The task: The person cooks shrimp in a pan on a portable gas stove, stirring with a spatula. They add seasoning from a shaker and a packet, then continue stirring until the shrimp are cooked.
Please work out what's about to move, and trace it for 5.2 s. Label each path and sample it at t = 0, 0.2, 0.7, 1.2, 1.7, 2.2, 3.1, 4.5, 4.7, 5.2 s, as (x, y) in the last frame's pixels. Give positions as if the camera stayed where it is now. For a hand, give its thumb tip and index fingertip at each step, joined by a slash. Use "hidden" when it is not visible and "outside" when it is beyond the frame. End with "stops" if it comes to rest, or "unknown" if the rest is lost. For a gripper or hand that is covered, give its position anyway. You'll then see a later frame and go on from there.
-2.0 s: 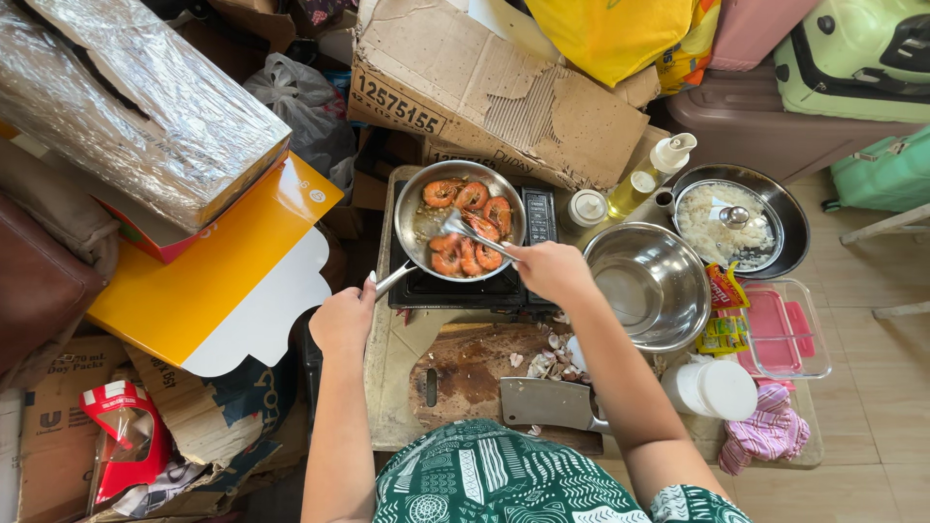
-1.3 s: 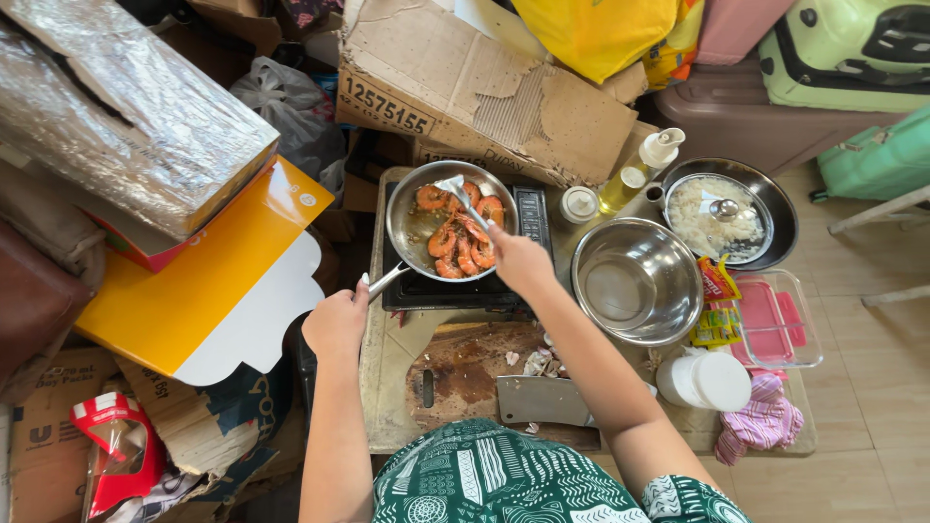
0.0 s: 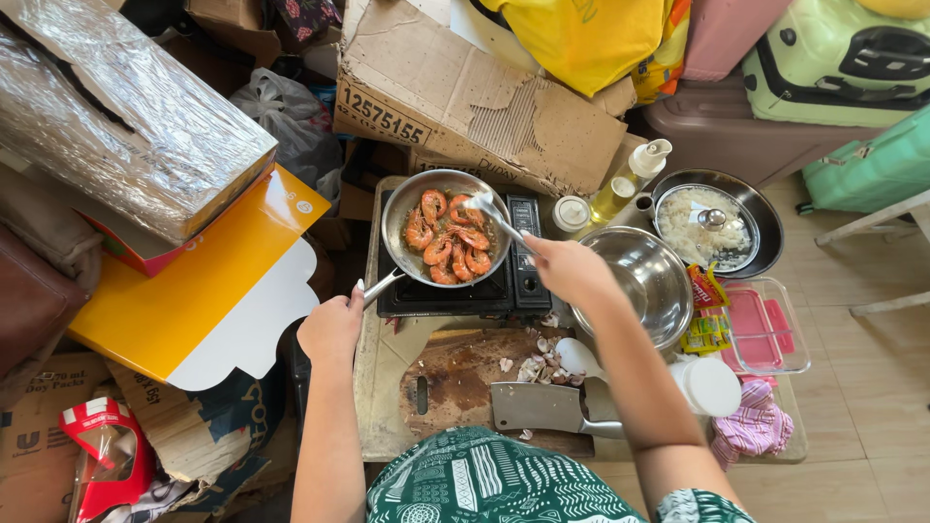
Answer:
metal spatula: (501, 222) (509, 263) (480, 260) (506, 269) (488, 240) (504, 261) (467, 250) (513, 252) (505, 226) (512, 250)
right hand: (536, 263)/(523, 242) (553, 290)/(536, 274) (522, 294)/(503, 274) (548, 299)/(531, 282) (522, 276)/(510, 257) (542, 289)/(527, 274) (507, 279)/(491, 260) (554, 278)/(536, 262) (539, 260)/(526, 242) (546, 283)/(530, 265)

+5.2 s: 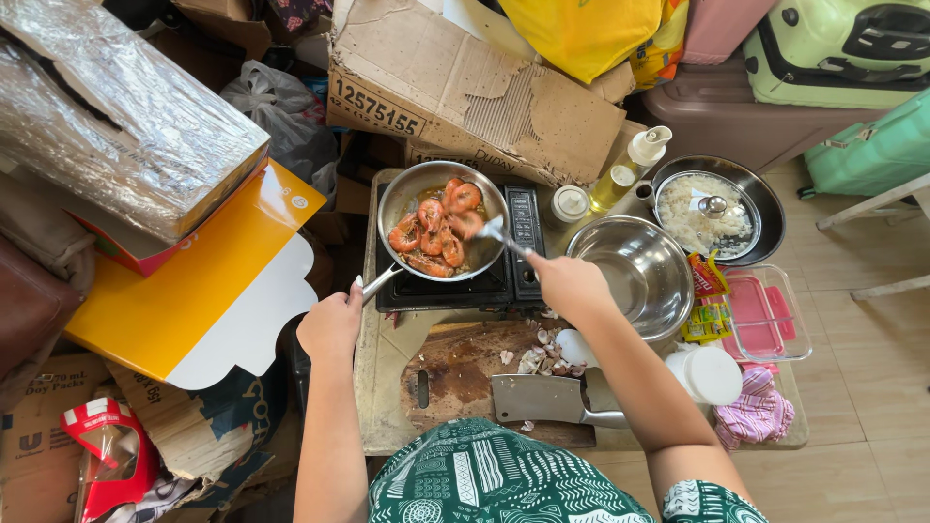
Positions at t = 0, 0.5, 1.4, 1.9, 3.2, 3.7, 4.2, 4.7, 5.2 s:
metal spatula: (509, 243) (483, 202) (476, 210) (494, 209) (448, 224) (487, 213) (485, 227) (450, 224) (462, 268)
right hand: (543, 275)/(527, 258) (505, 236)/(497, 216) (492, 237)/(485, 221) (509, 228)/(506, 218) (482, 260)/(480, 250) (510, 246)/(496, 224) (500, 258)/(491, 255) (481, 264)/(469, 248) (505, 306)/(493, 291)

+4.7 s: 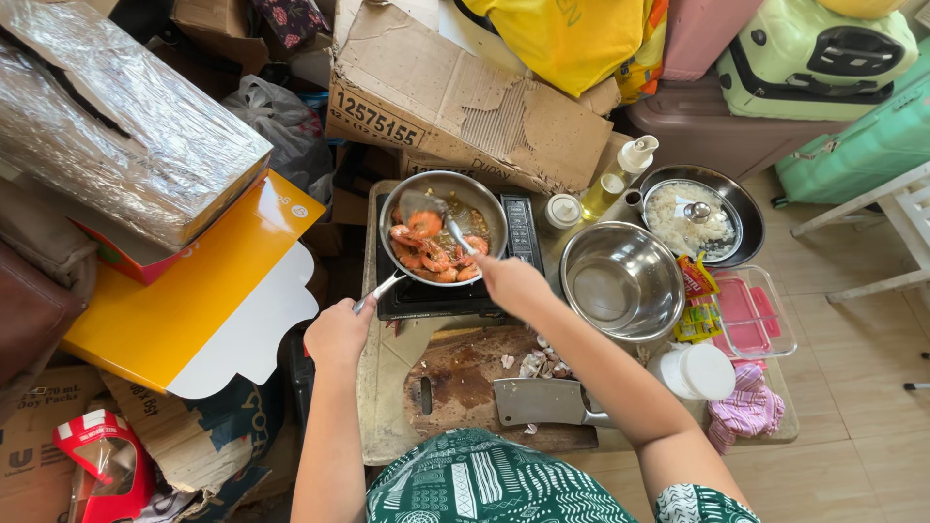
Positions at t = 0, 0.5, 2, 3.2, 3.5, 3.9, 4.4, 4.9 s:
metal spatula: (455, 232) (468, 275) hidden (479, 230) (482, 201) (509, 216) (488, 254) (469, 248)
right hand: (486, 271)/(474, 255) (511, 312)/(498, 297) (482, 207)/(488, 202) (512, 225)/(523, 218) (522, 190)/(531, 181) (534, 191)/(538, 186) (515, 229)/(519, 229) (497, 250)/(497, 248)

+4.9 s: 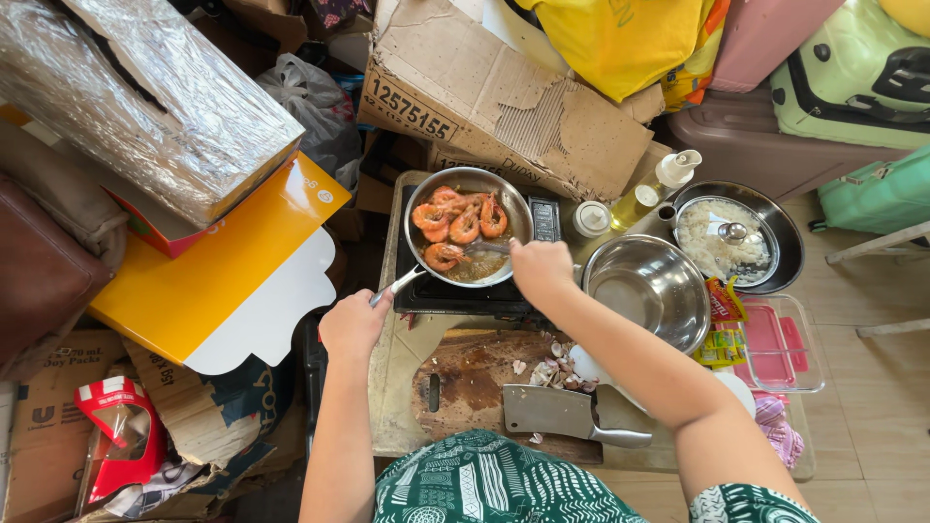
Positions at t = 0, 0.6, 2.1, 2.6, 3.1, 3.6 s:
metal spatula: (491, 248) (484, 206) (478, 243) (501, 232) (506, 263) (516, 258)
right hand: (520, 253)/(520, 251) (523, 220)/(519, 198) (521, 283)/(500, 251) (533, 281)/(518, 251) (552, 306)/(535, 279) (559, 305)/(543, 277)

